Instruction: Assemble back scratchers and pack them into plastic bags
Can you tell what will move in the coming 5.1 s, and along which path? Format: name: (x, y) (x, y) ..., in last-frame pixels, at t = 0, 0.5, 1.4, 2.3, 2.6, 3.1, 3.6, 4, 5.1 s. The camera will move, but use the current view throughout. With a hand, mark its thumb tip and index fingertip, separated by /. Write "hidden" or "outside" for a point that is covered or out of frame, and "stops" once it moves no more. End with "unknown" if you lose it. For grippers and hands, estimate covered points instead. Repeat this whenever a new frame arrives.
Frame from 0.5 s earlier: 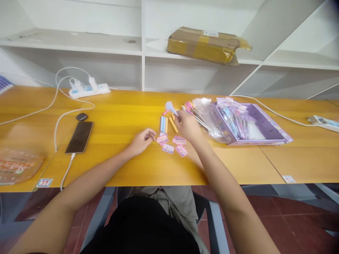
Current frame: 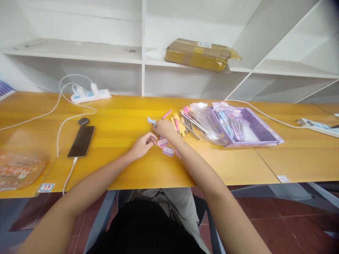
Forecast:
telescopic metal back scratcher with blue claw: (156, 125) (152, 125) (154, 134) (186, 127) (185, 127) (186, 126) (185, 126) (184, 126) (182, 127)
light blue handle grip: (154, 130) (143, 132) (149, 140) (158, 139) (157, 140) stops
left hand: (153, 144)/(156, 140) (157, 139)/(154, 137) (149, 142)/(151, 138) (153, 144)/(156, 146) (153, 145)/(156, 147) (154, 143)/(157, 146) (158, 138)/(156, 145) stops
right hand: (154, 127)/(158, 128) (149, 129)/(154, 133) (154, 137)/(154, 135) (200, 116)/(184, 122) (196, 116)/(184, 123) (198, 117)/(181, 122) (196, 116)/(179, 122) (193, 117)/(177, 123) (190, 117)/(176, 125)

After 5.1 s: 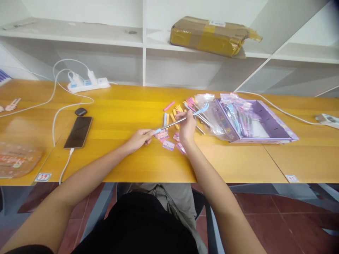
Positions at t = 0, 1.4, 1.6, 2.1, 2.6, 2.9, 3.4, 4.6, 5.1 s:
telescopic metal back scratcher with blue claw: (183, 119) (178, 120) (177, 120) (176, 121) (175, 121) (175, 122) (174, 123) (172, 124) (171, 124)
right hand: (193, 108)/(178, 117) (179, 112)/(167, 123) (179, 112)/(166, 124) (175, 115)/(164, 124) (174, 114)/(161, 125) (173, 115)/(160, 125) (172, 116)/(157, 125) (165, 119)/(151, 128) (163, 120)/(148, 127)

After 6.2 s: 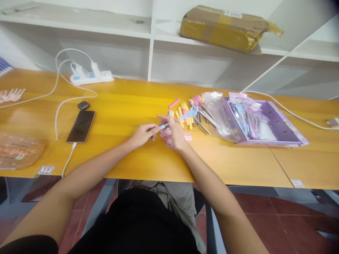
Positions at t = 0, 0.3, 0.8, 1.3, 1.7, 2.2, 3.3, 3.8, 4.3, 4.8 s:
telescopic metal back scratcher with blue claw: (177, 121) (173, 120) (168, 120) (170, 132) (172, 135) (182, 142) (183, 144) (167, 153) (167, 154) (166, 146)
light blue handle grip: (159, 128) (157, 127) (150, 121) (151, 132) (145, 133) (103, 132) (123, 140) (154, 151) (153, 152) (132, 141)
left hand: (161, 127)/(157, 134) (160, 128)/(158, 130) (153, 122)/(154, 123) (155, 136)/(152, 132) (148, 136)/(145, 133) (101, 135)/(102, 133) (123, 142)/(126, 139) (155, 154)/(155, 152) (154, 155)/(157, 153) (129, 142)/(129, 139)
right hand: (171, 117)/(156, 118) (184, 107)/(175, 110) (172, 119)/(167, 120) (184, 132)/(178, 131) (194, 139)/(188, 138) (265, 153)/(256, 150) (243, 150)/(238, 150) (180, 154)/(177, 156) (177, 153)/(177, 155) (208, 152)/(200, 152)

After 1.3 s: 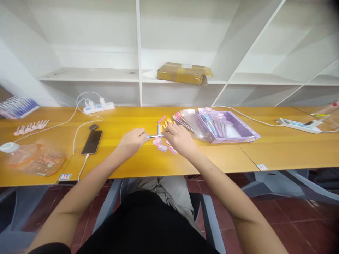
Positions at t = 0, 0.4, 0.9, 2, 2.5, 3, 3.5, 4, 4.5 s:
telescopic metal back scratcher with blue claw: (157, 136) (159, 138) (168, 143) (168, 144) (160, 155) (160, 156) (157, 148) (165, 152) (167, 154)
light blue handle grip: (145, 138) (141, 138) (112, 142) (126, 146) (150, 155) (149, 156) (132, 147) (108, 154) (109, 154)
left hand: (148, 139)/(146, 138) (143, 139)/(141, 139) (111, 143)/(112, 143) (127, 147)/(129, 146) (151, 157)/(151, 156) (150, 157)/(152, 156) (131, 147)/(131, 147) (108, 155)/(108, 153) (109, 155)/(109, 153)
right hand: (166, 134)/(163, 135) (172, 138)/(169, 139) (224, 145)/(220, 144) (209, 144)/(207, 145) (168, 154)/(167, 156) (167, 154)/(167, 156) (187, 148)/(182, 150) (219, 150)/(218, 150) (223, 155)/(222, 154)

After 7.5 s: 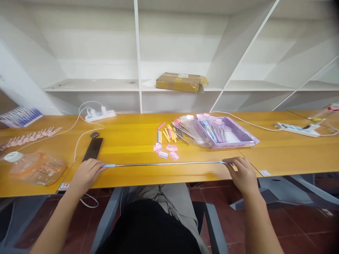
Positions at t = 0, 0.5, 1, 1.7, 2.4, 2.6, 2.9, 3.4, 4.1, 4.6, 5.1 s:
telescopic metal back scratcher with blue claw: (167, 164) (170, 166) (173, 166) (166, 143) (156, 131) (156, 133) (155, 132) (154, 131) (155, 133) (162, 131) (153, 137)
light blue handle grip: (109, 167) (112, 167) (113, 166) (153, 148) (151, 139) (150, 140) (151, 139) (150, 140) (149, 141) (153, 139) (161, 140)
long clear plastic bag: hidden hidden hidden hidden hidden hidden (195, 130) (178, 108) (137, 130) (138, 132) (126, 131)
left hand: (105, 167)/(106, 165) (108, 167)/(110, 165) (109, 168)/(110, 165) (151, 150)/(154, 148) (151, 142)/(152, 140) (151, 142)/(151, 141) (151, 142)/(151, 138) (153, 142)/(152, 141) (154, 143)/(154, 142) (156, 143)/(154, 142) unknown
right hand: (224, 162)/(222, 162) (230, 166)/(227, 165) (234, 167)/(228, 164) (174, 141)/(171, 140) (197, 134)/(200, 132) (199, 133)/(201, 131) (201, 133)/(200, 132) (179, 125)/(176, 120) (156, 134)/(158, 132) (160, 131)/(161, 133) (157, 139)/(156, 142)

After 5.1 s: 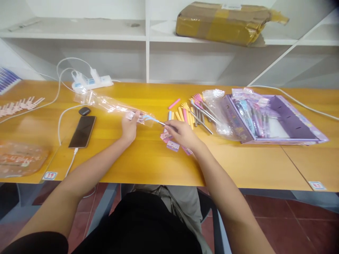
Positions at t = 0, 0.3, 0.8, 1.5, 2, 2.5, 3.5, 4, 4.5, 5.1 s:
telescopic metal back scratcher with blue claw: (159, 123) (163, 122) (161, 123) (149, 118) (140, 123) (142, 119) (142, 107) (145, 107) (151, 105) (147, 111)
light blue handle grip: (172, 128) (175, 126) (172, 127) (160, 123) (150, 133) (153, 127) (150, 120) (151, 120) (155, 121) (155, 126)
long clear plastic bag: (120, 111) (111, 109) (115, 110) (118, 108) (119, 110) (125, 107) (140, 104) (142, 103) (149, 99) (143, 105)
right hand: (166, 127)/(164, 129) (169, 126)/(167, 127) (166, 127)/(165, 127) (164, 126)/(166, 122) (158, 144)/(158, 133) (158, 136)/(160, 132) (157, 136)/(161, 131) (160, 133)/(158, 134) (160, 132)/(161, 133) (159, 130)/(162, 132)

